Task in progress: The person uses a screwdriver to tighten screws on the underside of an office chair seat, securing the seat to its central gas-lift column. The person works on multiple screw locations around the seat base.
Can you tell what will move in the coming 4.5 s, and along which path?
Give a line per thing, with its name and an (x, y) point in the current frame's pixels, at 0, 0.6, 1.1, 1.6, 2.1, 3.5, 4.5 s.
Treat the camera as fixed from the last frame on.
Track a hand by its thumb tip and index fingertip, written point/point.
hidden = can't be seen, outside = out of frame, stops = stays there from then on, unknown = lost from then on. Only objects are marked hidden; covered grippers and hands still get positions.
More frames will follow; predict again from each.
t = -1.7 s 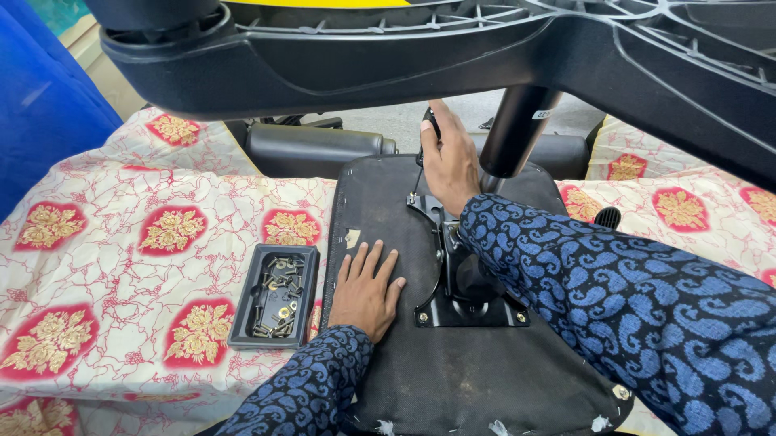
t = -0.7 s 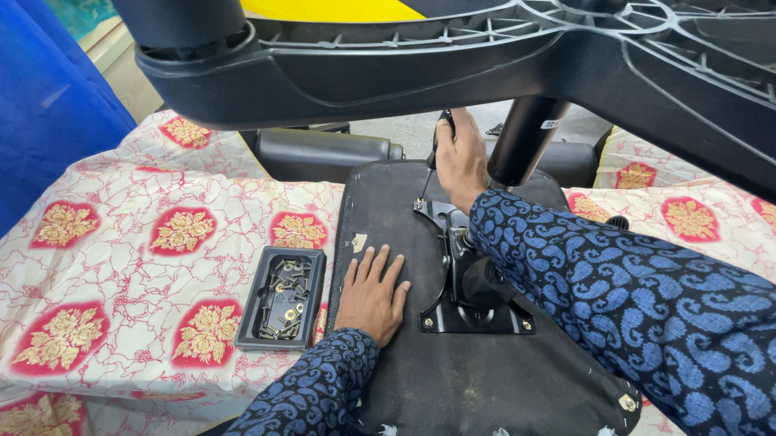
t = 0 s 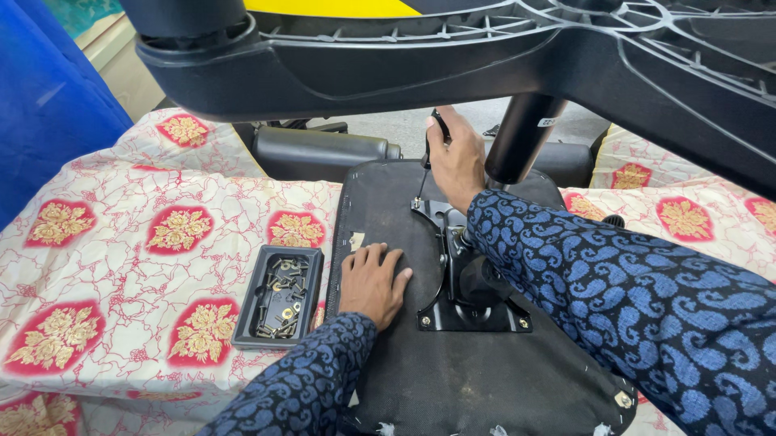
left hand: (404, 273)/(395, 252) (407, 249)/(408, 199) (407, 248)/(409, 196) (397, 260)/(410, 197) (405, 255)/(411, 197) stops

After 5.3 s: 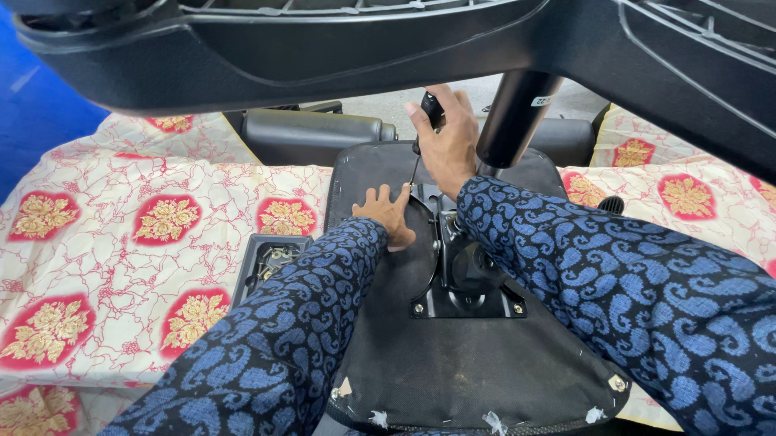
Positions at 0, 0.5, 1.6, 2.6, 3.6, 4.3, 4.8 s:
left hand: (402, 241)/(405, 184) (404, 242)/(406, 185) (405, 243)/(406, 186) (403, 260)/(385, 219) stops
right hand: (411, 105)/(421, 90) (412, 108)/(424, 84) (434, 107)/(445, 77) (426, 99)/(423, 81) (416, 108)/(425, 93) (434, 97)/(431, 86) (418, 104)/(424, 97)

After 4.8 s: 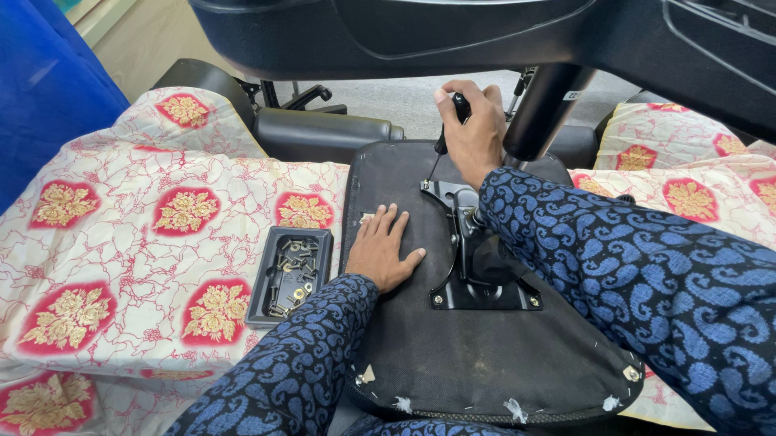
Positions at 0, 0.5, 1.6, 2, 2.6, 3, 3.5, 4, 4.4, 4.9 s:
right hand: (444, 96)/(449, 91) (443, 96)/(442, 89) (444, 100)/(445, 82) (450, 99)/(454, 70) (445, 103)/(447, 73) (446, 99)/(449, 84) (443, 105)/(453, 86) (444, 102)/(449, 95) (447, 105)/(450, 80) (452, 98)/(454, 75)

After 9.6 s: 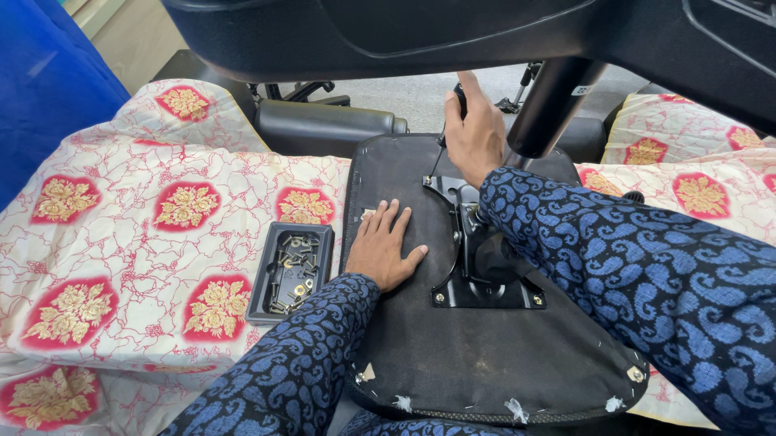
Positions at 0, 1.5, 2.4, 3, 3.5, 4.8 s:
left hand: (425, 247)/(405, 207) (425, 248)/(406, 207) (425, 252)/(426, 182) (426, 251)/(425, 179) (427, 251)/(425, 180) (419, 241)/(408, 207)
right hand: (451, 96)/(460, 67) (440, 100)/(454, 84) (455, 100)/(463, 63) (448, 95)/(454, 61) (453, 96)/(455, 70) (445, 100)/(452, 62)

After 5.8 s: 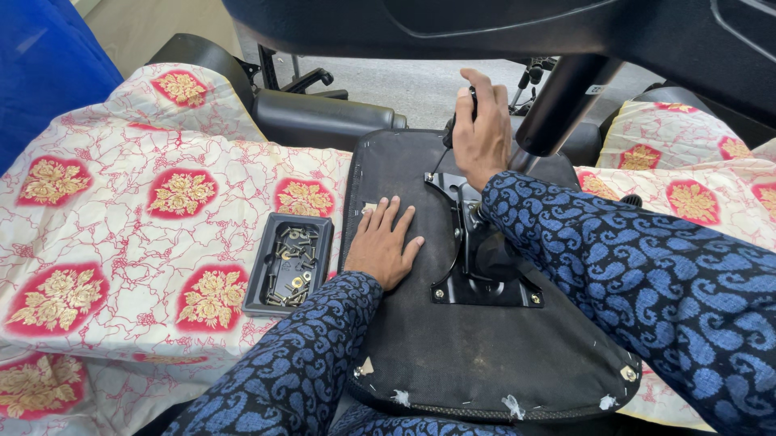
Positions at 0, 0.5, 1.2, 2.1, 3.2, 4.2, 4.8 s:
right hand: (463, 92)/(466, 70) (462, 88)/(461, 83) (465, 90)/(460, 67) (449, 96)/(456, 84) (460, 93)/(459, 85) (448, 98)/(456, 91) (454, 99)/(459, 88)

